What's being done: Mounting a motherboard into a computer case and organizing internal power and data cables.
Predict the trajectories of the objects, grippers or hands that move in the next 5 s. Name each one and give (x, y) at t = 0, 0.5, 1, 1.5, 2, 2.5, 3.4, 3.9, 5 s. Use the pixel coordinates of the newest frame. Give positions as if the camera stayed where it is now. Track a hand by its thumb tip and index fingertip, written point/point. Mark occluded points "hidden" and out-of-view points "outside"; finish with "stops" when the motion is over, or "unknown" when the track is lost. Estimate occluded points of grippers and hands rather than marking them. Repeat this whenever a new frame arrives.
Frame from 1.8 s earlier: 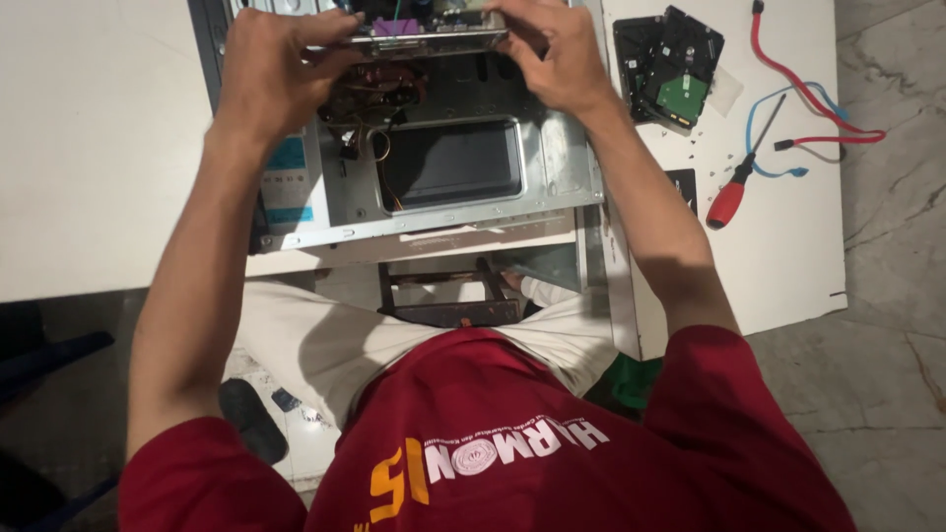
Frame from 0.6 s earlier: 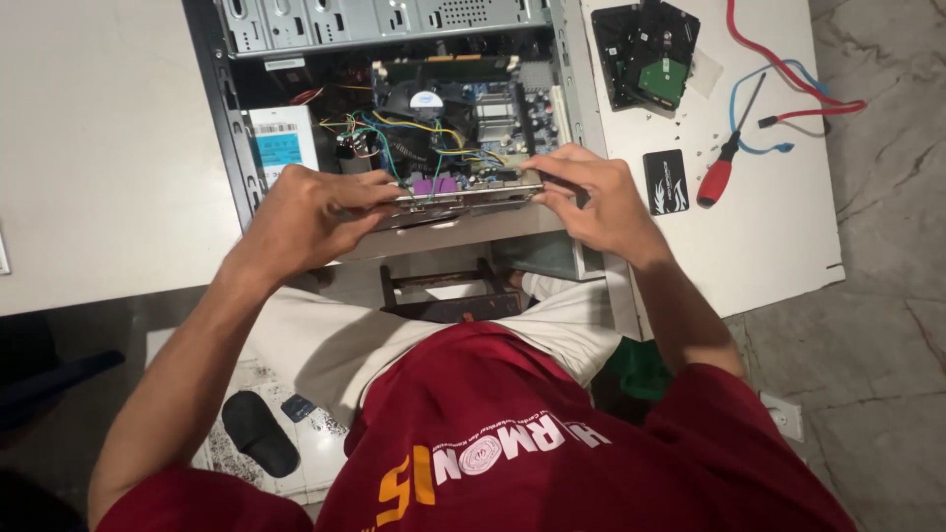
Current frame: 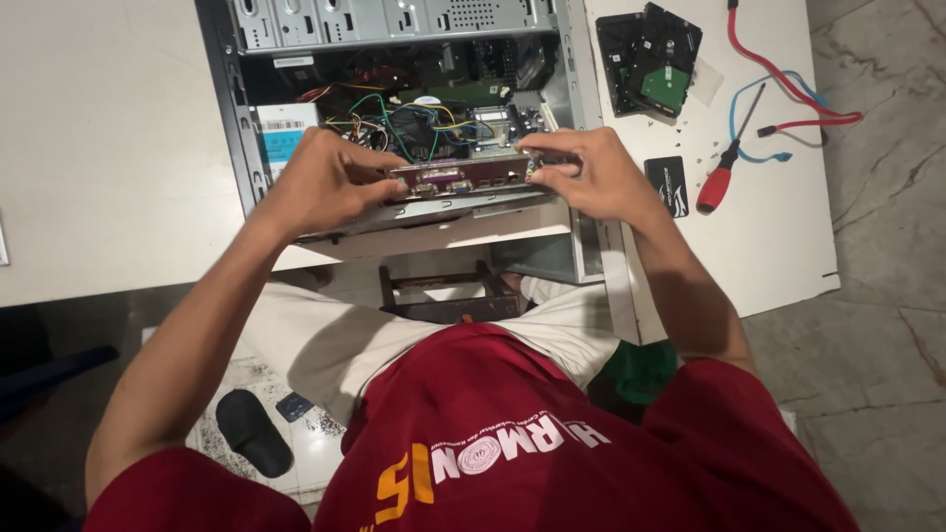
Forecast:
motherboard with CPU fan and rear port shield: (451, 142) (453, 143) (443, 152) (443, 155) (436, 153) (429, 157) (419, 159) stops
left hand: (398, 192)/(408, 165) (405, 182)/(418, 170) (405, 191)/(404, 188) (403, 197)/(401, 194) (394, 195)/(393, 192) (367, 191)/(371, 207) (357, 187)/(368, 202) (360, 186)/(368, 202) (360, 188)/(359, 198)
right hand: (531, 175)/(517, 141) (521, 181)/(506, 153) (521, 182)/(503, 166) (520, 183)/(500, 168) (510, 179)/(488, 164) (494, 183)/(477, 184) (473, 187)/(464, 200) (469, 199)/(451, 203) (472, 206)/(444, 202)

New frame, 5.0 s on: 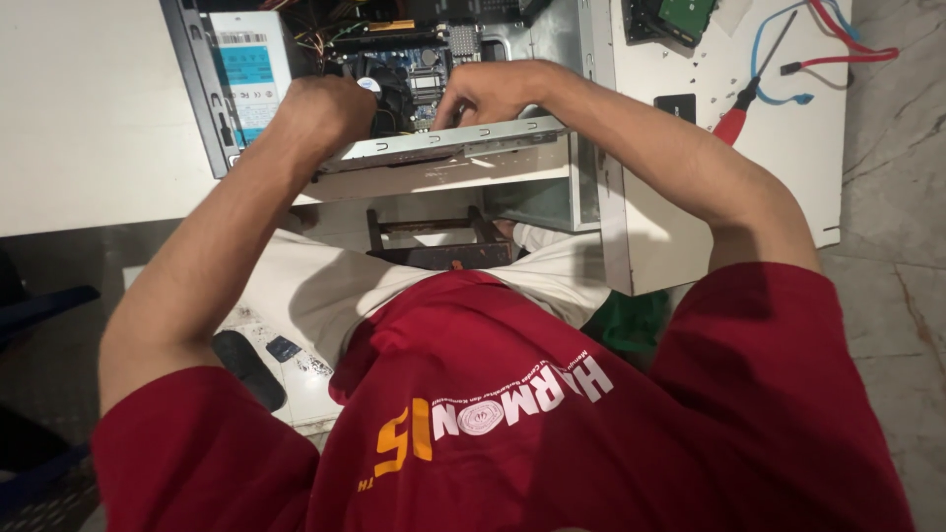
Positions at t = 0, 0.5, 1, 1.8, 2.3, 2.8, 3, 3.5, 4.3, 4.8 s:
left hand: (337, 116)/(336, 129) (329, 117)/(338, 114) (337, 121)/(335, 135) (337, 115)/(338, 134) (345, 117)/(350, 123) (341, 118)/(345, 126) (341, 119)/(352, 121) (335, 116)/(339, 132) (345, 120)/(351, 124) (386, 52)/(389, 46)
right hand: (464, 143)/(433, 137) (477, 129)/(455, 131) (472, 140)/(441, 135) (474, 139)/(438, 131) (476, 144)/(462, 159) (467, 148)/(454, 155) (474, 143)/(464, 157) (457, 131)/(444, 132) (442, 112)/(435, 116) (474, 38)/(443, 20)

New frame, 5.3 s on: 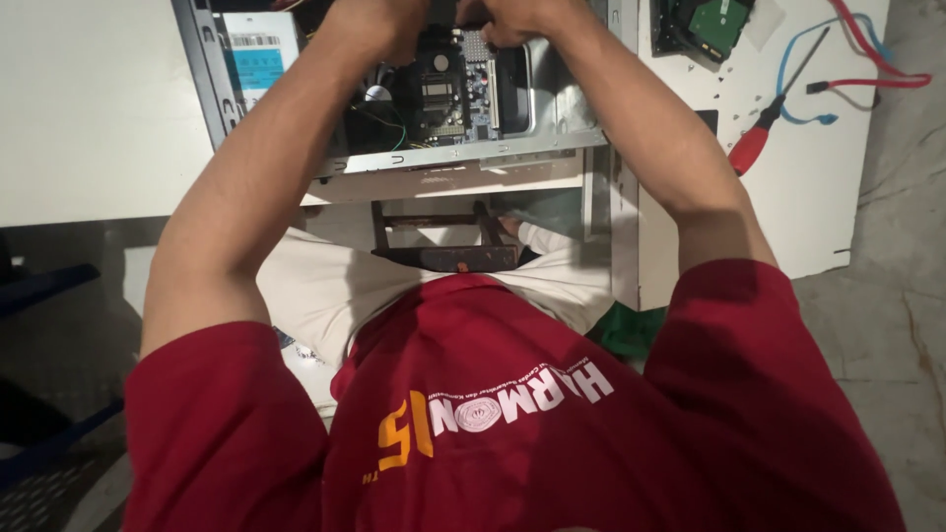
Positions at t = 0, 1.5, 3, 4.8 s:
right hand: (483, 39)/(459, 18) (506, 33)/(480, 28) (511, 29)/(510, 26) unknown

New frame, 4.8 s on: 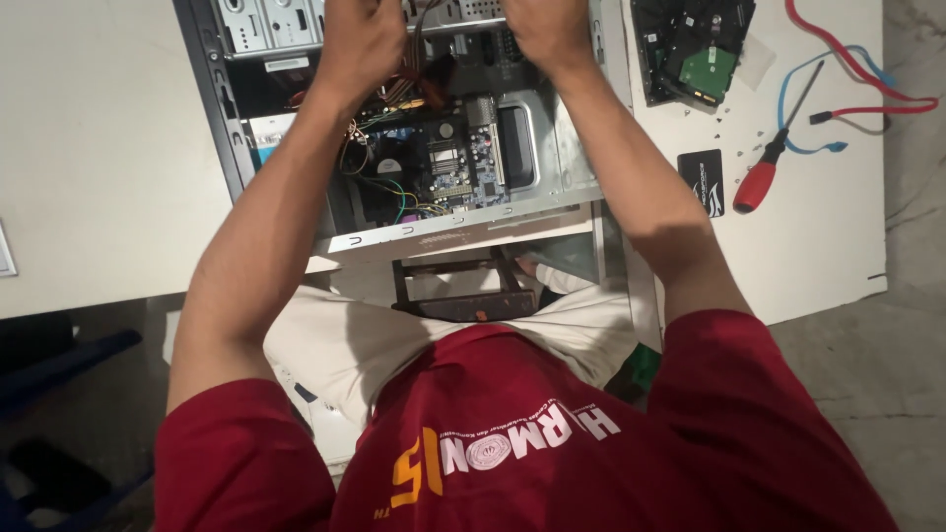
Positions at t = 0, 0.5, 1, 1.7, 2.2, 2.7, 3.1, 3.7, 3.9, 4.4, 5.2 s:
bunch of thin pink and multicolored cables with black connectors: hidden (465, 16) outside outside (450, 3) (457, 5) (456, 4) (454, 7) (449, 12) (447, 13) outside

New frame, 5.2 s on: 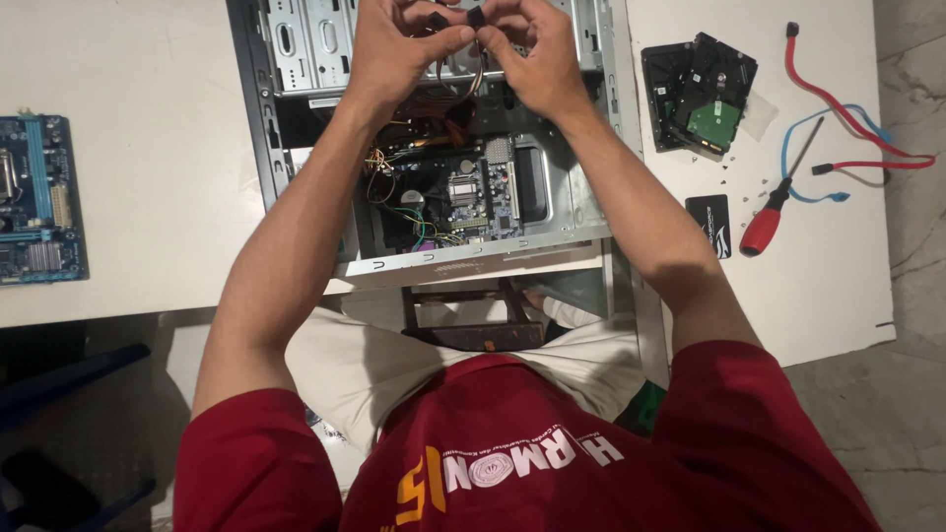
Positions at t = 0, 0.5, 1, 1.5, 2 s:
bunch of thin pink and multicolored cables with black connectors: (477, 53) (480, 53) (478, 52) (487, 51) (499, 72)
left hand: (473, 30)/(457, 19) (482, 46)/(465, 17) (482, 34)/(471, 10) (467, 14)/(466, 10) outside/(451, 9)
right hand: (476, 31)/(479, 11) (490, 32)/(480, 18) (480, 26)/(473, 9) (493, 20)/(491, 20) (550, 6)/(550, 33)

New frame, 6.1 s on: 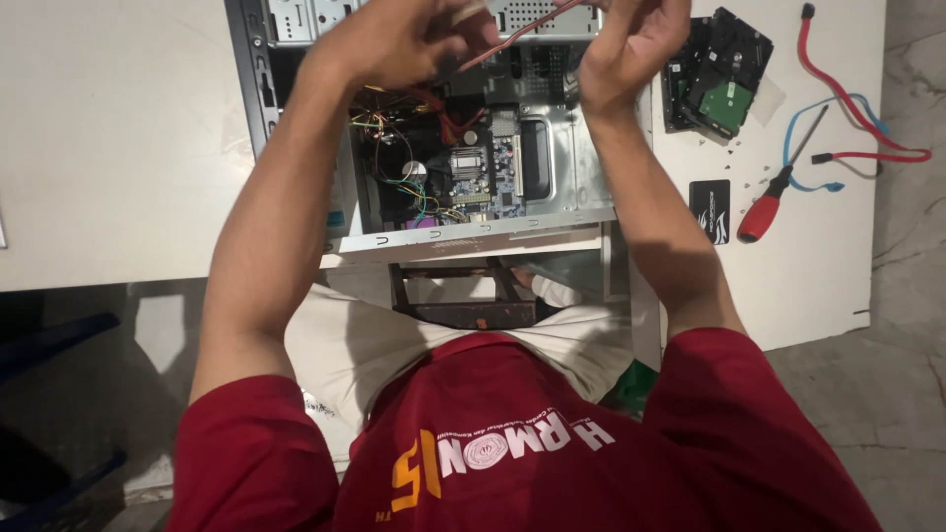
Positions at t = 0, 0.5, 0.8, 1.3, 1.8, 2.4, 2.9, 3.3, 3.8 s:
bunch of thin pink and multicolored cables with black connectors: (510, 37) (457, 75) (461, 71) (520, 14) outside (507, 2) outside outside outside
right hand: outside (491, 82)/(493, 102) (511, 60)/(517, 80) (529, 17)/(522, 10) (542, 23)/(534, 45) outside outside outside outside

